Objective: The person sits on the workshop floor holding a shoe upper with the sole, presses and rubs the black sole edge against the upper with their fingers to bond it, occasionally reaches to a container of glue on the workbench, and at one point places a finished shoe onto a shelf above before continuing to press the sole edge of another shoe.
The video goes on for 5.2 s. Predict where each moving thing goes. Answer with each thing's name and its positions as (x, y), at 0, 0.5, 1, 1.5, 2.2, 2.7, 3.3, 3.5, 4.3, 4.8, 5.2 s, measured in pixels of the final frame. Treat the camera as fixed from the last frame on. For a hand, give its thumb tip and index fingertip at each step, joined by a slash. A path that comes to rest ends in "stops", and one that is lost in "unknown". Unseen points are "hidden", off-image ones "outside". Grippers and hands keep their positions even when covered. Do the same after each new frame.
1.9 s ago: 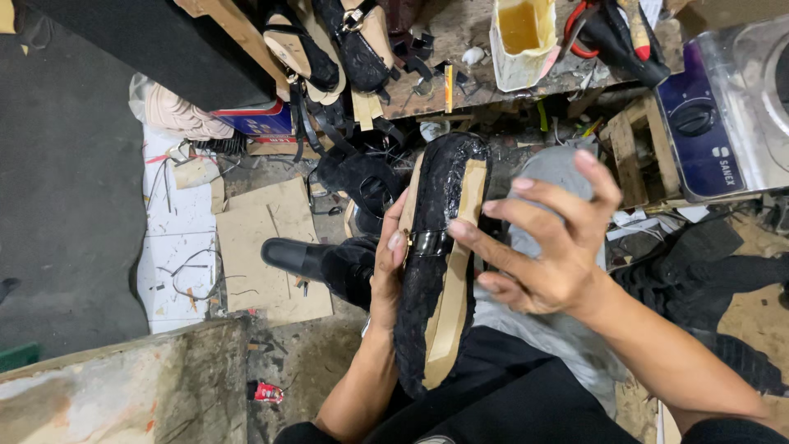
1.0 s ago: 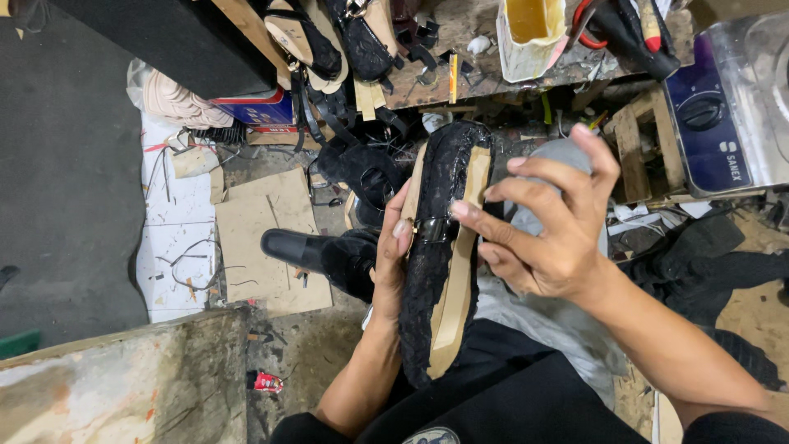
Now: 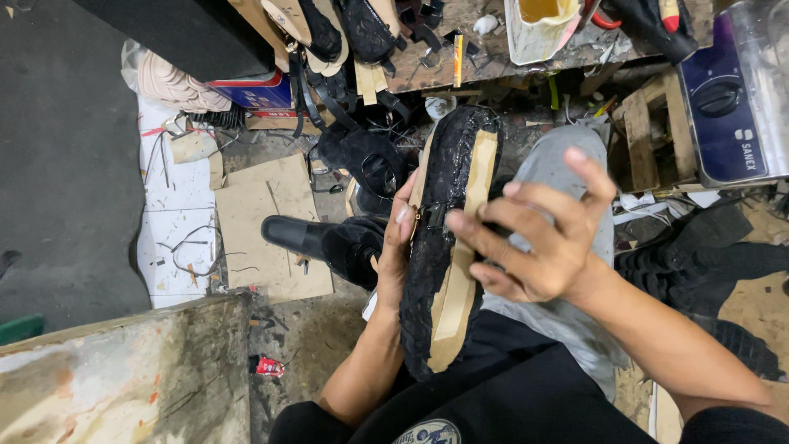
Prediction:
black lace shoe with tan insole: (448, 241) (447, 241) (447, 243) (447, 247) (447, 245) (432, 216) (417, 232) (417, 228) (440, 202) (461, 213) (460, 214)
left hand: (405, 213)/(428, 164) (406, 212)/(427, 163) (403, 221)/(425, 166) (404, 219)/(427, 170) (407, 225)/(426, 172) (430, 234)/(377, 178) (381, 211)/(433, 195) (382, 208)/(435, 196) (393, 222)/(406, 161) (414, 234)/(428, 165) (411, 235)/(429, 167)
right hand: (475, 278)/(458, 222) (474, 281)/(455, 241) (479, 265)/(456, 224) (494, 249)/(466, 206) (493, 219)/(478, 178) (498, 216)/(493, 160) (538, 9)/outside (523, 12)/(545, 4) (488, 235)/(447, 171) (498, 258)/(481, 189) (485, 276)/(467, 211)

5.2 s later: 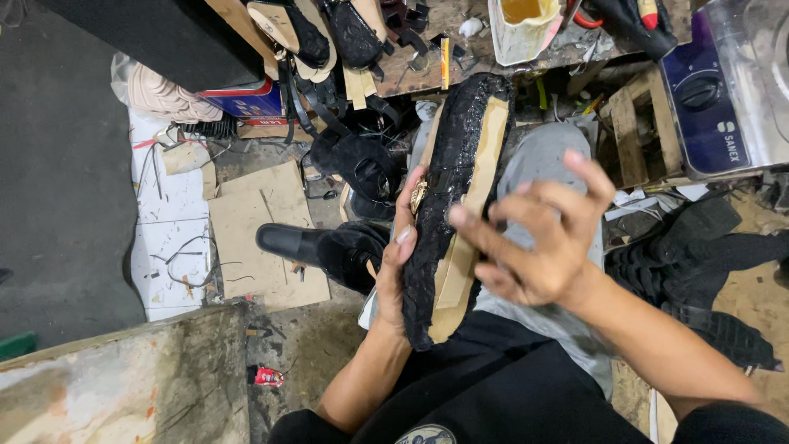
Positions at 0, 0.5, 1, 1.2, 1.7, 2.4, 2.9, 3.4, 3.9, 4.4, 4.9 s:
black lace shoe with tan insole: (452, 212) (457, 209) (453, 208) (452, 207) (447, 207) (413, 225) (429, 183) (447, 191) (449, 198) (453, 200) (457, 203)
left hand: (404, 235)/(420, 168) (413, 227)/(424, 164) (411, 228)/(420, 166) (412, 227)/(420, 165) (404, 224)/(417, 165) (371, 221)/(394, 187) (386, 199)/(396, 155) (411, 206)/(411, 155) (408, 209)/(417, 159) (414, 203)/(430, 159) (421, 199)/(434, 161)
right hand: (478, 272)/(459, 210) (474, 290)/(454, 223) (469, 275)/(450, 225) (462, 287)/(444, 244) (462, 236)/(444, 200) (494, 14)/(538, 17) (506, 171)/(464, 151) (463, 262)/(449, 194) (474, 272)/(449, 214) (474, 292)/(448, 232) (471, 313)/(446, 263)

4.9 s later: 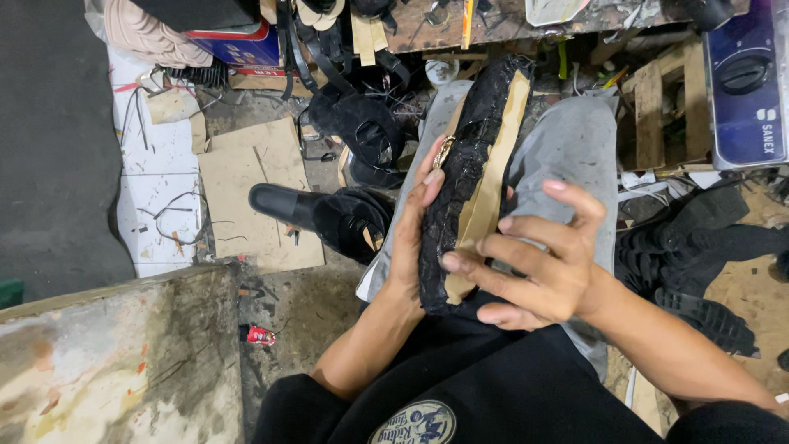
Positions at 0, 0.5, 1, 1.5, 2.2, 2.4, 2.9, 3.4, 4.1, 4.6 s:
left hand: (433, 177)/(448, 134) (432, 174)/(445, 135) (430, 173)/(444, 136) (431, 175)/(441, 138) (434, 177)/(443, 138) (438, 179)/(443, 136) (435, 191)/(440, 136) (430, 210)/(443, 142) (426, 215)/(449, 145) (475, 266)/(484, 180)
right hand: (480, 305)/(456, 250) (471, 311)/(453, 260) (465, 320)/(448, 281) (466, 307)/(451, 273) (479, 282)/(454, 251) (483, 266)/(461, 232) (487, 250)/(469, 215) (507, 221)/(483, 189) (507, 234)/(490, 200) (709, 109)/(641, 52)

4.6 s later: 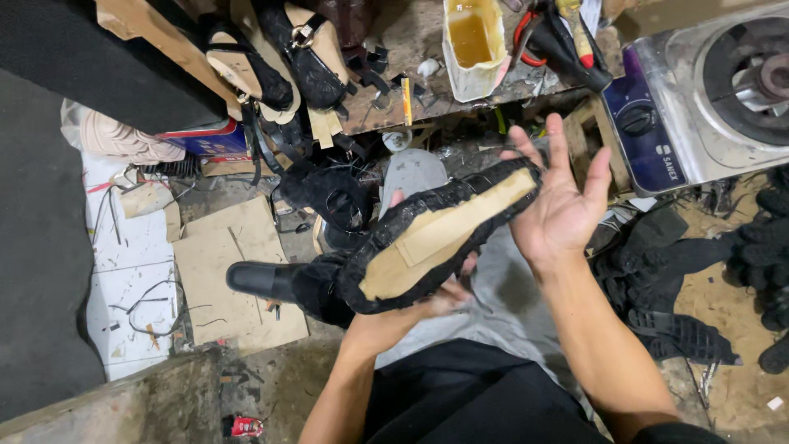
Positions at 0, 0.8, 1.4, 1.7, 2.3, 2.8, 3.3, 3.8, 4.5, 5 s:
black lace shoe with tan insole: (438, 234) (369, 218) (420, 229) (433, 225) (439, 237) (441, 239) (439, 239) (439, 241) (444, 246) (448, 249)
left hand: (444, 313)/(442, 232) (395, 248)/(343, 202) (457, 272)/(388, 221) (455, 268)/(405, 234) (462, 271)/(416, 242) (466, 275)/(420, 240) (463, 272)/(418, 234) (466, 274)/(419, 230) (473, 278)/(425, 229) (475, 279)/(428, 227)
right hand: (612, 150)/(550, 112) (454, 54)/(482, 55) (531, 197)/(471, 172) (525, 316)/(447, 237) (497, 330)/(448, 257) (505, 333)/(452, 267) (491, 334)/(446, 277) (486, 322)/(447, 274) (484, 328)/(452, 278) (479, 328)/(449, 274)

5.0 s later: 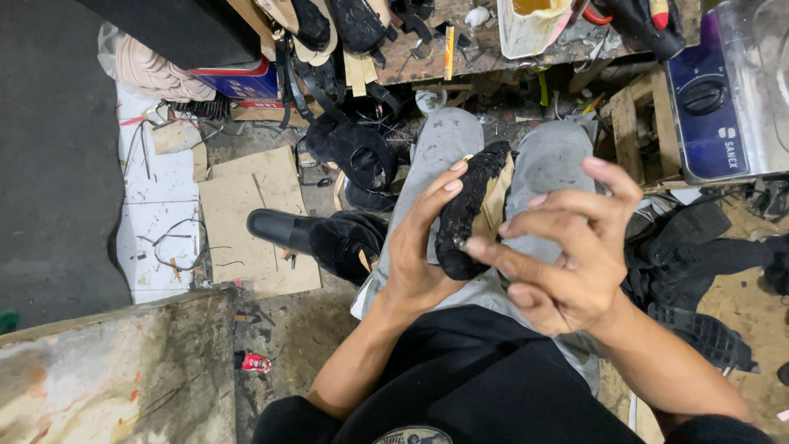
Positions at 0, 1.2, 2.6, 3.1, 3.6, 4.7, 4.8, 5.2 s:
black lace shoe with tan insole: (473, 211) (471, 229) (477, 235) (473, 232) (451, 208) (419, 178) (427, 173) (440, 196)
left hand: (496, 246)/(456, 184) (496, 273)/(461, 187) (492, 284)/(471, 190) (489, 282)/(470, 189) (478, 246)/(435, 176) (457, 216)/(388, 167) (466, 219)/(401, 173) (466, 241)/(416, 214)
right hand: (497, 290)/(472, 235) (488, 291)/(462, 230) (482, 293)/(469, 256) (491, 280)/(472, 243) (637, 222)/(585, 184) (550, 7)/(552, 38) (574, 79)/(531, 87) (519, 307)/(453, 209)

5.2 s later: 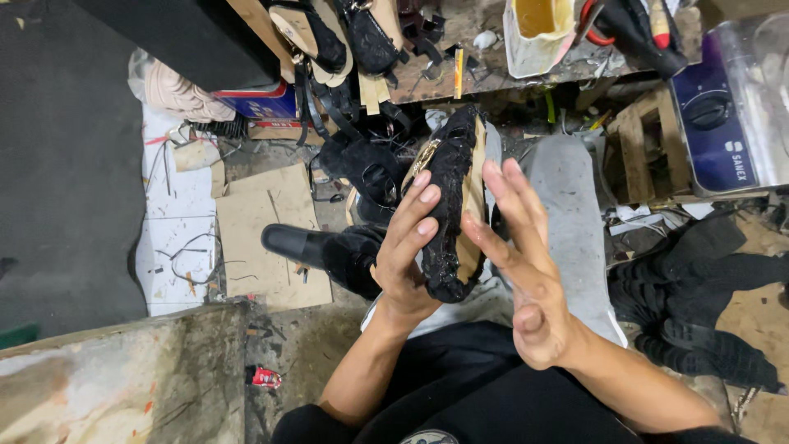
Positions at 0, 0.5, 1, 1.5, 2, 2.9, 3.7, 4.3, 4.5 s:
black lace shoe with tan insole: (451, 205) (458, 242) (462, 259) (470, 242) (471, 224) (470, 236) (470, 243) (469, 253) (471, 254)
left hand: (477, 249)/(429, 221) (484, 280)/(434, 261) (488, 290)/(444, 268) (492, 272)/(451, 235) (493, 259)/(454, 209) (489, 278)/(456, 193) (491, 285)/(464, 193) stops
right hand: (530, 309)/(464, 216) (528, 355)/(473, 263) (535, 393)/(476, 301) (530, 331)/(477, 262) (527, 297)/(479, 242) (492, 289)/(469, 229) (509, 276)/(468, 222) (514, 264)/(472, 208) (507, 261)/(471, 210)

